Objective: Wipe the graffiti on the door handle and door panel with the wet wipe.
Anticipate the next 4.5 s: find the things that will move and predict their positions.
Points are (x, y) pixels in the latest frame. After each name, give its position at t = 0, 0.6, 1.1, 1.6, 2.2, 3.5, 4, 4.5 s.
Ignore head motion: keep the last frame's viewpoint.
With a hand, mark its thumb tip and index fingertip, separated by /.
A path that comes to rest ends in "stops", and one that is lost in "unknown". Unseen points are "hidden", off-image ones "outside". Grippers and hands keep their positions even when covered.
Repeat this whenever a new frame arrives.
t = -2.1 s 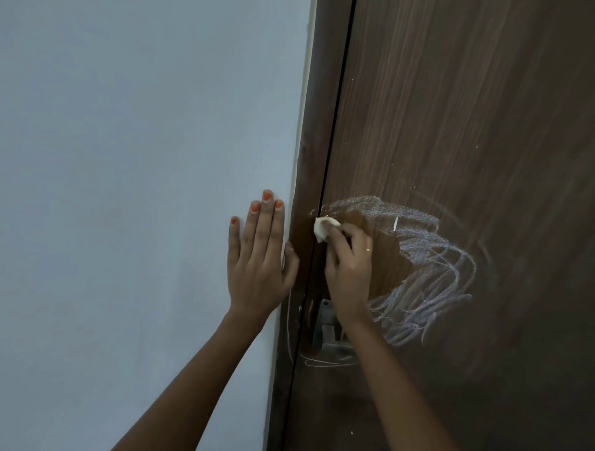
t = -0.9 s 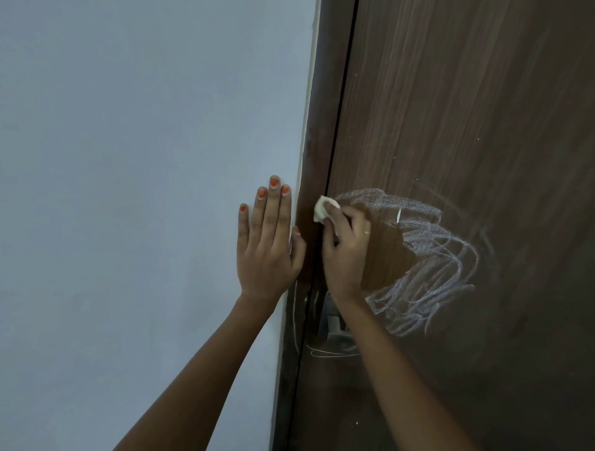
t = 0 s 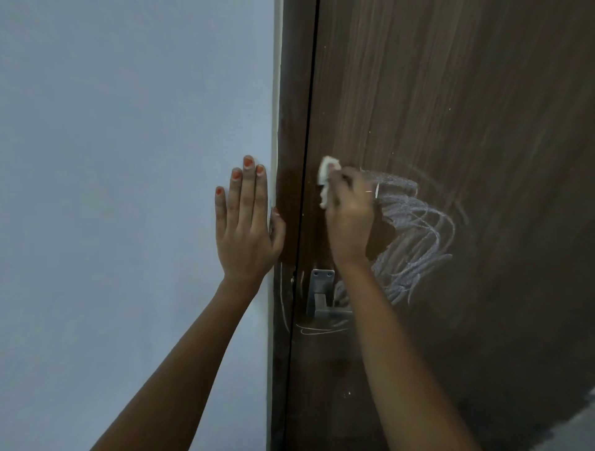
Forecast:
white wet wipe: (327, 175) (316, 167) (409, 174) (412, 218) (429, 244) hidden hidden (375, 247)
right hand: (329, 186)/(334, 170) (315, 187)/(320, 168) (412, 177)/(423, 167) (418, 222)/(423, 211) (436, 245)/(442, 233) unknown

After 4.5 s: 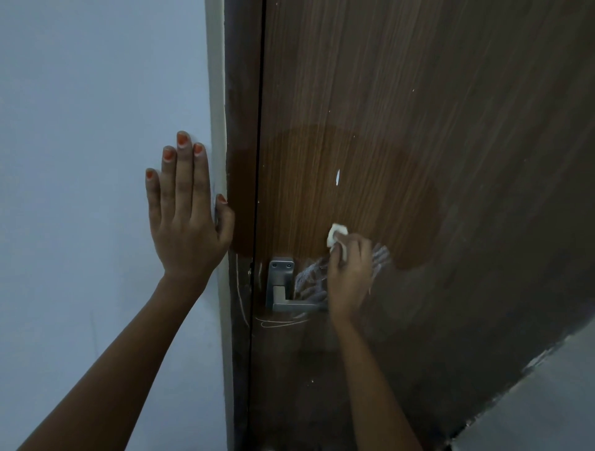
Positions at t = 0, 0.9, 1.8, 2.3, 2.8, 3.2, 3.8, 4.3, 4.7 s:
white wet wipe: (337, 236) (397, 258) (385, 287) (405, 278) (392, 223) (371, 261) (307, 276) (310, 283) (332, 268)
right hand: (342, 244)/(344, 236) (403, 260)/(406, 253) (393, 288)/(401, 282) (410, 272)/(419, 267) (397, 231)/(402, 217) (374, 266)/(374, 255) (330, 291)/(310, 273) (330, 295)/(310, 279) (340, 281)/(334, 262)

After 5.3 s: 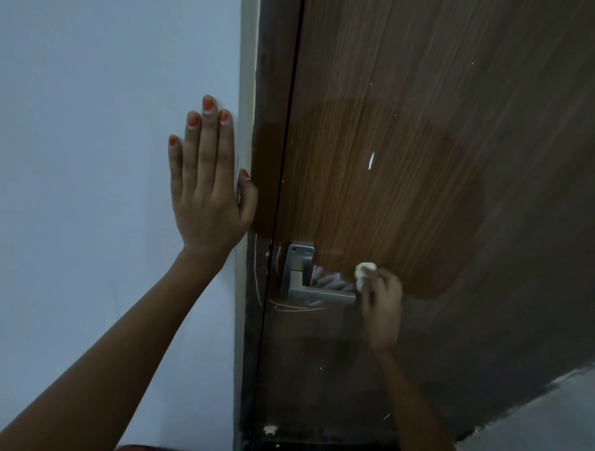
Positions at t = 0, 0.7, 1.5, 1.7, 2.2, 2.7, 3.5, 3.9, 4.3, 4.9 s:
white wet wipe: (364, 273) (372, 303) (393, 287) (391, 313) (367, 299) (343, 285) (326, 280) (313, 294) (356, 304) (355, 287)
right hand: (365, 287)/(366, 272) (375, 312)/(377, 301) (395, 289)/(399, 277) (396, 313)/(403, 304) unknown

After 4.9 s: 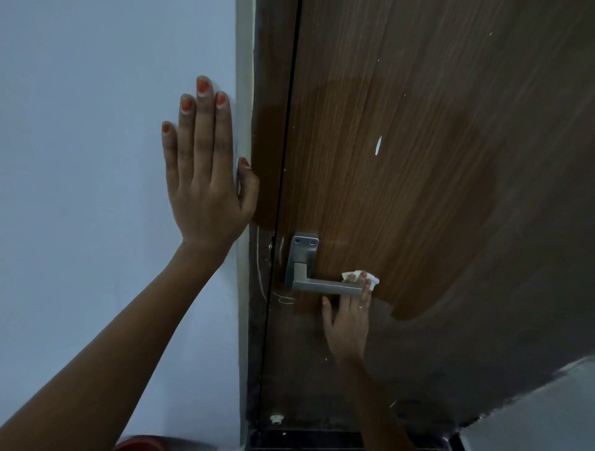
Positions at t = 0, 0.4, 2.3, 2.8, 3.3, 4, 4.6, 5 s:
white wet wipe: (361, 279) (320, 296) hidden hidden (308, 297) (272, 303) (277, 315) (268, 297)
right hand: (327, 296)/(346, 282) (300, 321)/(308, 299) unknown

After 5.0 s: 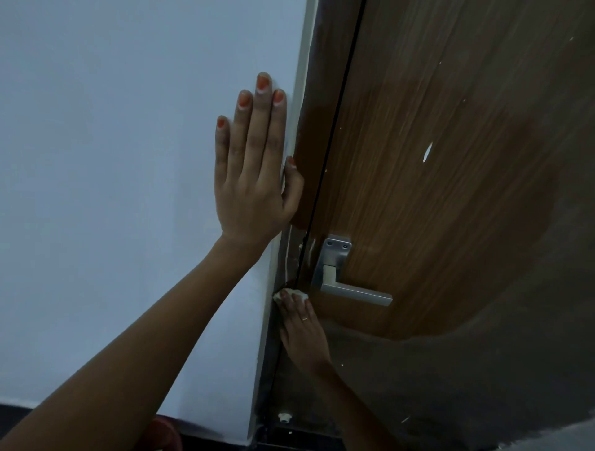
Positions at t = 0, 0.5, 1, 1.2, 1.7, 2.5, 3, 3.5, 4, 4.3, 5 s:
white wet wipe: (291, 296) (331, 318) (305, 321) (361, 323) (292, 294) (301, 256) (294, 269) (310, 216) (303, 230) (315, 176) (284, 304)
right hand: (282, 339)/(281, 307) (330, 348)/(325, 326) (305, 366)/(299, 332) (360, 348)/(353, 324) (291, 339)/(286, 307) (280, 293)/(298, 258) (276, 307)/(285, 269) (274, 247)/(288, 216) (275, 266)/(284, 228) (294, 218)/(292, 172) (289, 361)/(276, 324)

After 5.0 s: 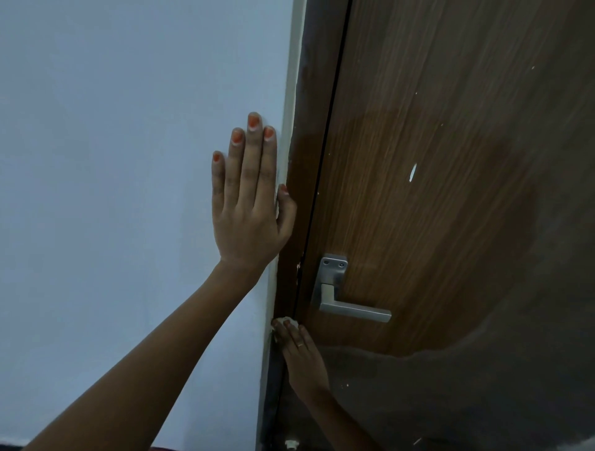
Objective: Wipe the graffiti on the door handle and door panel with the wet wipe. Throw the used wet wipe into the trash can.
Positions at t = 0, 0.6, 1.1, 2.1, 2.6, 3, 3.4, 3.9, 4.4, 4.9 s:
white wet wipe: (285, 325) (286, 336) (360, 333) (401, 319) (426, 297) (450, 276) (480, 249) (352, 146) (335, 139) (292, 271)
right hand: (293, 383)/(279, 345) (293, 396)/(279, 355) (346, 363)/(357, 326) (367, 336)/(393, 313) unknown

